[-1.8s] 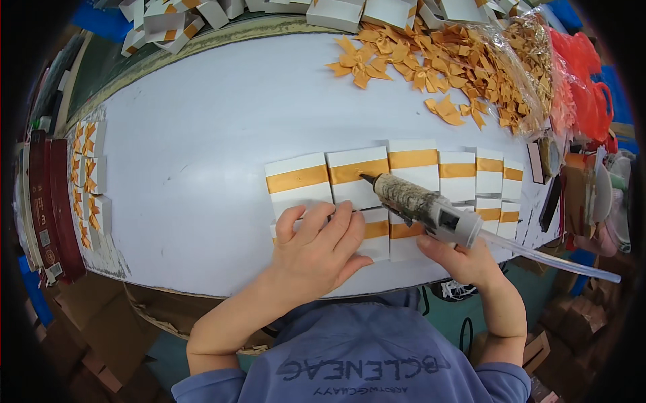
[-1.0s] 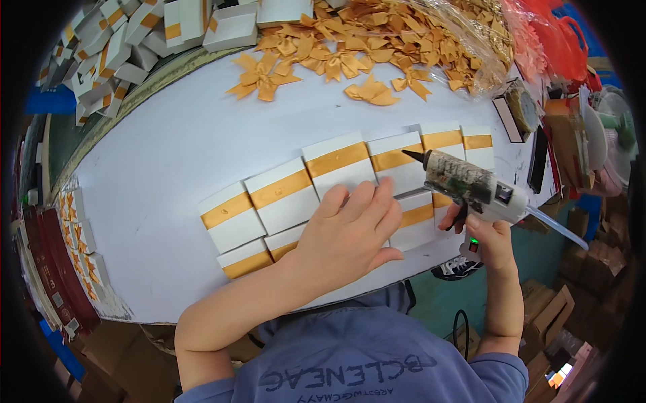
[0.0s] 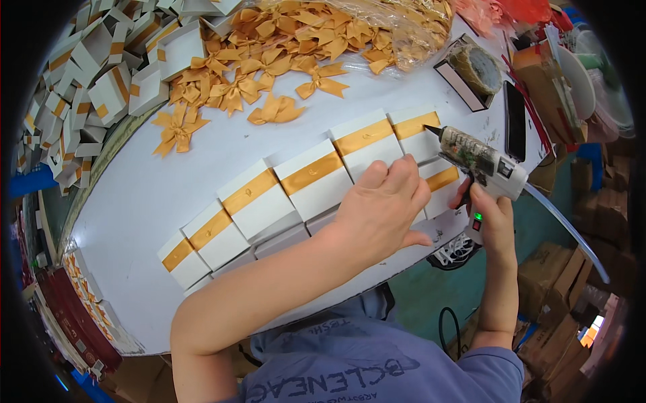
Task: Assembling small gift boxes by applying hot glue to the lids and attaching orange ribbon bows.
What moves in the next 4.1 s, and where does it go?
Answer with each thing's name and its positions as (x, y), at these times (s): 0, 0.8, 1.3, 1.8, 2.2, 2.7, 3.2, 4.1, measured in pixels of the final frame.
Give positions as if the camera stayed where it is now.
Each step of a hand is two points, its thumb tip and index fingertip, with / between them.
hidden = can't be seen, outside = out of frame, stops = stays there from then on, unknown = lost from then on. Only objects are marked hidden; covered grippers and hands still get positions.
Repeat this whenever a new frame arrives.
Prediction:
hot glue gun: (482, 164) (263, 313) (320, 287) (376, 269) (418, 249) (455, 233) (487, 221) (501, 68)
left hand: (415, 240)/(413, 186) (265, 330)/(249, 324) (282, 320)/(264, 311) (318, 308)/(303, 298) (348, 296)/(337, 288) (383, 274)/(379, 257) (413, 256)/(418, 235) (287, 298)/(275, 288)
right hand: (476, 189)/(462, 186) (281, 337)/(278, 322) (327, 317)/(322, 302) (373, 295)/(369, 278) (412, 283)/(403, 251) (445, 258)/(438, 243) (476, 240)/(466, 229) (424, 94)/(430, 67)

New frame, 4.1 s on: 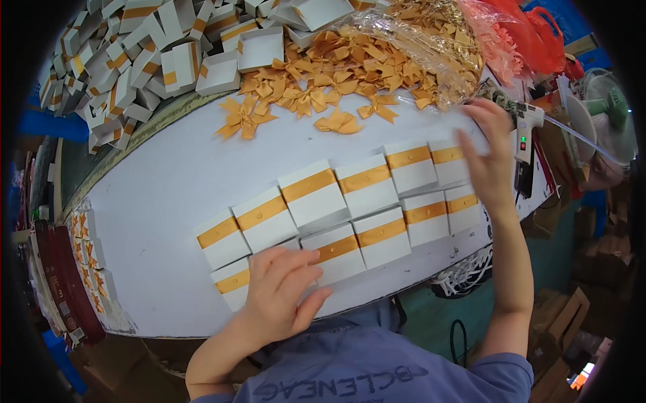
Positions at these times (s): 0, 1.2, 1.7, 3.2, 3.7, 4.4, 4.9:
orange ribbon bow: (338, 123) (231, 228) (213, 228) (229, 228) (215, 233) stops
orange ribbon bow: hidden hidden hidden (245, 121) (256, 116) (253, 193) (268, 210)
left hand: (323, 289)/(321, 274) (225, 236)/(195, 231) (206, 243)/(183, 230) (221, 248)/(219, 227) (215, 218)/(206, 185) (239, 203)/(239, 191) (261, 231)/(263, 210)
right hand: (461, 131)/(469, 110) (230, 231)/(237, 229) (218, 228)/(227, 227) (239, 192)/(251, 182) (262, 127)/(271, 123) (257, 179)/(266, 182) (275, 204)/(287, 198)

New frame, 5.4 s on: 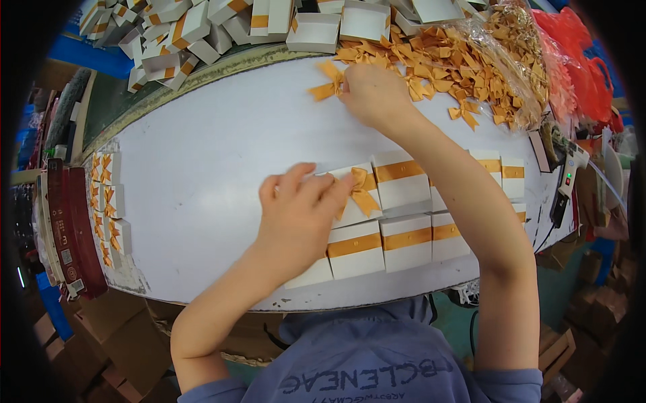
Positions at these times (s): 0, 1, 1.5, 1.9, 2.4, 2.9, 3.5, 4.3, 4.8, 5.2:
orange ribbon bow: (335, 83) (395, 167) stops
orange ribbon bow: hidden (404, 85) (404, 85) (392, 81) (456, 159) (451, 175) (458, 176) stops
orange ribbon bow: (464, 112) (464, 112) (464, 112) (464, 112) (464, 112) (464, 112) (448, 101) (486, 164) stops
left hand: (321, 204)/(344, 175) (381, 185)/(393, 166) (368, 193)/(394, 167) (377, 136)/(380, 118) (433, 158)/(436, 148) (423, 187)/(436, 170) (429, 173)/(447, 153) (468, 174)/(478, 158) (457, 179)/(477, 162) (457, 167)/(465, 150)
right hand: (344, 96)/(356, 94) (407, 160)/(415, 163) (414, 107)/(419, 108) (400, 93)/(410, 95) (458, 147)/(458, 150) (450, 168)/(458, 169) (455, 107)/(459, 105) (487, 161)/(488, 163) (489, 134)/(490, 131) (426, 93)/(430, 89)

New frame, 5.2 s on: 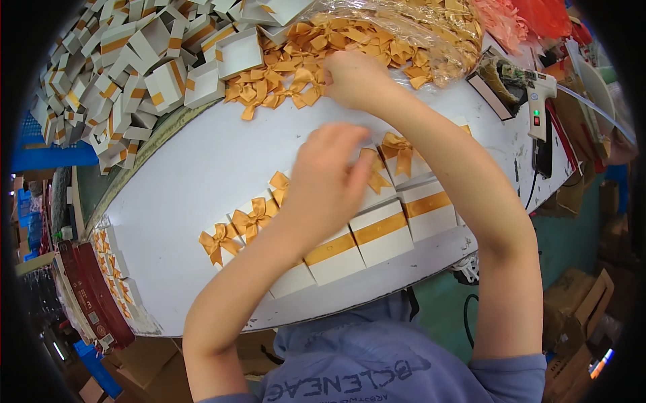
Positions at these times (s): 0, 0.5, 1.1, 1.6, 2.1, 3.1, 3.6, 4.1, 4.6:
orange ribbon bow: (323, 77) (345, 128) (458, 126) (454, 132) (452, 135) (449, 140) stops
orange ribbon bow: hidden hidden hidden hidden hidden (236, 194) (252, 296) (248, 277) (250, 277)
orange ribbon bow: hidden hidden hidden hidden hidden (228, 131) (228, 131) (228, 131) (239, 119)
left hand: (364, 159)/(368, 137) (348, 124)/(332, 118) (432, 131)/(439, 117) (432, 154)/(442, 132) (435, 169)/(441, 153) (236, 198)/(226, 187) (247, 301)/(244, 297) (248, 289)/(241, 276) (241, 293)/(244, 271)
right hand: (331, 88)/(336, 82) (381, 146)/(388, 144) (457, 117)/(458, 120) (451, 131)/(458, 128) (370, 69)/(367, 62) (235, 183)/(240, 173) (260, 286)/(270, 282) (258, 270)/(268, 268) (256, 114)/(255, 104)

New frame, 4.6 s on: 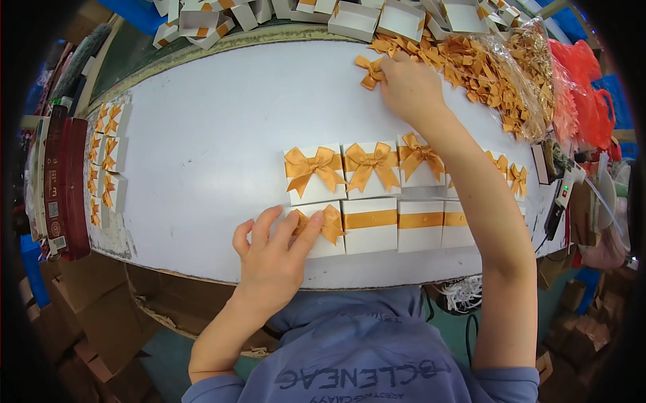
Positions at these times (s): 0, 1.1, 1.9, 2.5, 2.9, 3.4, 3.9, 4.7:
orange ribbon bow: (321, 223) (306, 225) stops
orange ribbon bow: (373, 71) (368, 220) stops
orange ribbon bow: hidden hidden (375, 57) (427, 166) (422, 219) stops
orange ribbon bow: hidden hidden hidden hidden hidden hidden (427, 58) (475, 222)
left hand: (292, 239)/(315, 214) (351, 231)/(358, 214) (348, 213)/(363, 181) (412, 162)/(404, 160) (404, 226)/(416, 212) (395, 236)/(408, 212) (403, 216)/(417, 190) (442, 229)/(457, 209)
right hand: (384, 76)/(387, 68) (378, 213)/(389, 217) (388, 70)/(392, 67) (426, 169)/(424, 165) (426, 214)/(434, 217) (433, 176)/(441, 171) (422, 65)/(425, 63) (464, 213)/(470, 218)

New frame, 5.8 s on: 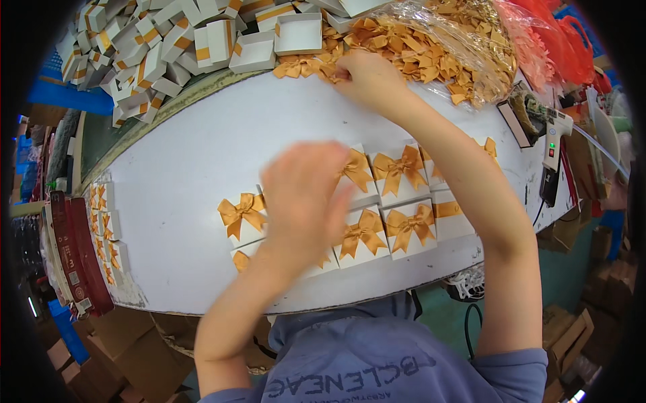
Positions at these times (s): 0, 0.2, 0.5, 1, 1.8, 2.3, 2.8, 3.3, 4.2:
orange ribbon bow: (331, 71) (337, 108) (383, 133) (450, 167) (458, 205) (460, 210) (458, 210) (458, 210) hidden
orange ribbon bow: hidden hidden hidden hidden hidden hidden hidden (393, 42) (490, 203)
left hand: (348, 190)/(350, 152) (332, 123)/(328, 92) (373, 130)/(351, 122) (424, 180)/(436, 166) (428, 221)/(446, 200) (428, 228)/(455, 204) (406, 120)/(406, 95) (393, 38)/(379, 33) (478, 201)/(487, 194)
right hand: (343, 83)/(346, 78) (358, 112)/(360, 105) (388, 128)/(392, 134) (456, 163)/(458, 169) (463, 185)/(471, 185) (414, 52)/(413, 47) (533, 233)/(531, 242) (528, 247)/(530, 242) (498, 194)/(494, 194)

